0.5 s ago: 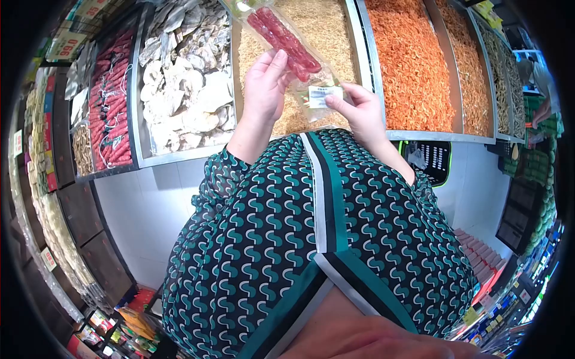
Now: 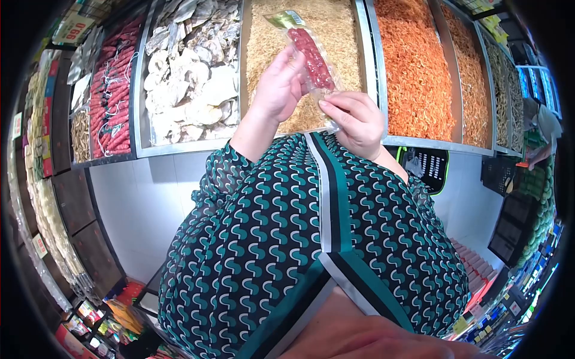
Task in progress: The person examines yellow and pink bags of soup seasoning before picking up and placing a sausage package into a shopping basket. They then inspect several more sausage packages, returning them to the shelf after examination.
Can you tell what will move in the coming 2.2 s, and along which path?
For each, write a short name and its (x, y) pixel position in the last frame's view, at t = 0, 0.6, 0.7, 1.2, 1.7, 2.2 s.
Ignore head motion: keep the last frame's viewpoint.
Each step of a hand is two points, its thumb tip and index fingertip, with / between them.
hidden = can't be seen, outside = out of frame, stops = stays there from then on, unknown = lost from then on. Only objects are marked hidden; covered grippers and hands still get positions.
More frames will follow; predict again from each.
right hand: (335, 113)/(327, 102) (348, 97)/(349, 85) (347, 98)/(347, 87) (343, 98)/(341, 88) (345, 99)/(344, 93) (347, 101)/(345, 96)

